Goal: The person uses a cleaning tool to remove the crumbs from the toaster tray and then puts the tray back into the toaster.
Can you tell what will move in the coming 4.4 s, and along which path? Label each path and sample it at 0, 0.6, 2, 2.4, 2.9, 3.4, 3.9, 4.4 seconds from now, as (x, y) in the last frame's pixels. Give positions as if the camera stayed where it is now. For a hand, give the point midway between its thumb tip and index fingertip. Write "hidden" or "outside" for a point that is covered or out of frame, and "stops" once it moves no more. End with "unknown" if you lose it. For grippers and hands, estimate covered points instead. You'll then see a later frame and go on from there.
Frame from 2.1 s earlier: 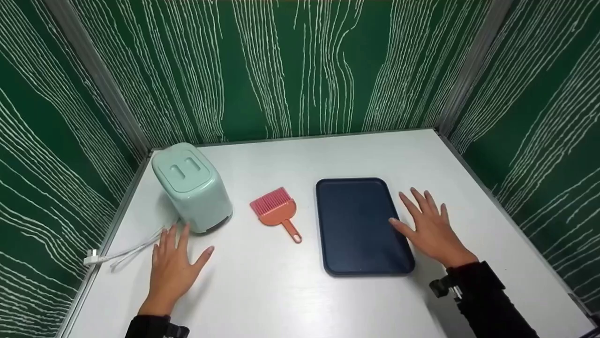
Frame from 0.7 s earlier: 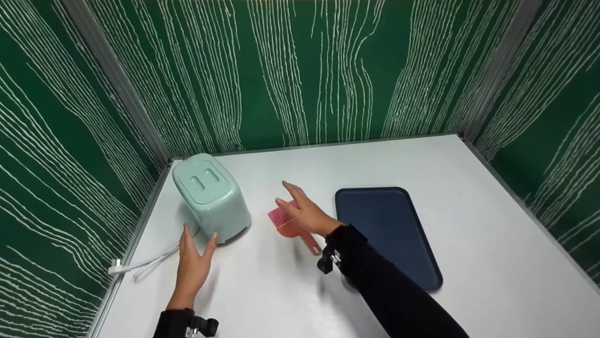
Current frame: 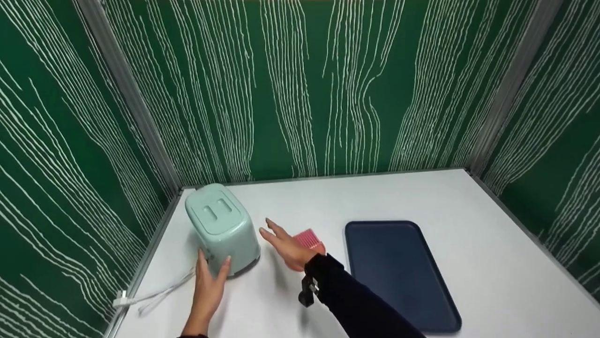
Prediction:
mint green toaster: (223, 229) (223, 228) (229, 236) (232, 240) (236, 244) (239, 248) (244, 253) (249, 259)
left hand: (224, 248) (224, 243) (233, 249) (237, 254) (243, 260) (246, 267) (253, 275) (258, 284)
right hand: (275, 222) (267, 223) (271, 232) (276, 237) (281, 239) (287, 246) (294, 251) (298, 257)

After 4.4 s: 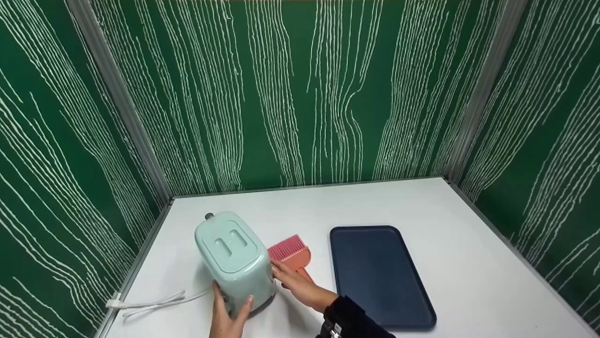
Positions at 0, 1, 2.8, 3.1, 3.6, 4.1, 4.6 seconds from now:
left hand: (244, 287) (228, 296) unknown
right hand: (282, 260) (288, 265) (289, 272) (288, 273) (288, 272) (289, 280) (287, 279)

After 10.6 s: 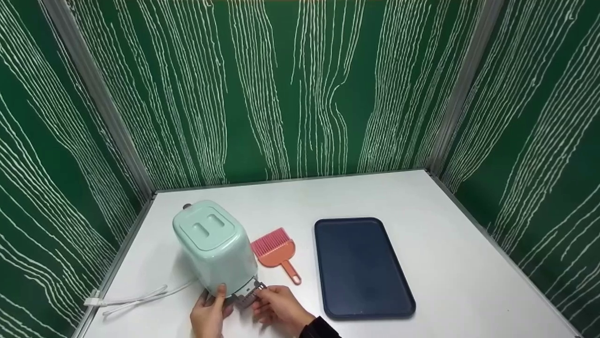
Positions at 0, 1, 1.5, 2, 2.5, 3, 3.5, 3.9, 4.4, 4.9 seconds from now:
metal crumb tray: (247, 292) (249, 288) (252, 287) (254, 284) (257, 284) (260, 283) (264, 281) (265, 281) (272, 283) (281, 276)
right hand: (266, 295) (271, 293) (273, 291) (278, 289) (283, 289) (289, 288) (297, 284) (300, 284) (309, 284) (317, 279)

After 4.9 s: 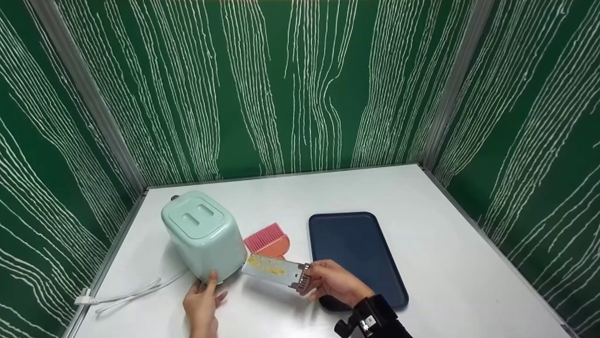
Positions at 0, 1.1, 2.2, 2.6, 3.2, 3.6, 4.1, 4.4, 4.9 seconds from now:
metal crumb tray: (276, 270) (276, 271) (280, 255) (277, 249) (286, 239) (285, 238) (285, 240) (283, 241) (279, 243)
left hand: (220, 271) (213, 276) (255, 283) (283, 272) (297, 259) (303, 259) (304, 263) (302, 263) (294, 261)
right hand: (312, 273) (313, 274) (313, 264) (306, 262) (309, 257) (307, 259) (307, 261) (305, 263) (303, 265)

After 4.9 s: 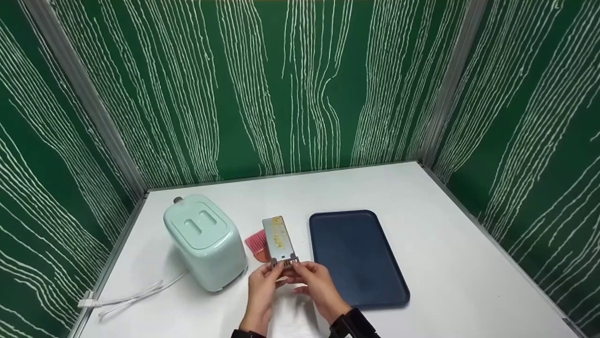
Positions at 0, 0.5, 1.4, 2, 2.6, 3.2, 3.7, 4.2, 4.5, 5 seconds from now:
metal crumb tray: (279, 242) (270, 237) (267, 240) (275, 242) (281, 239) (278, 238) stops
left hand: (295, 259) (283, 255) (276, 258) (279, 259) (287, 257) (278, 254) stops

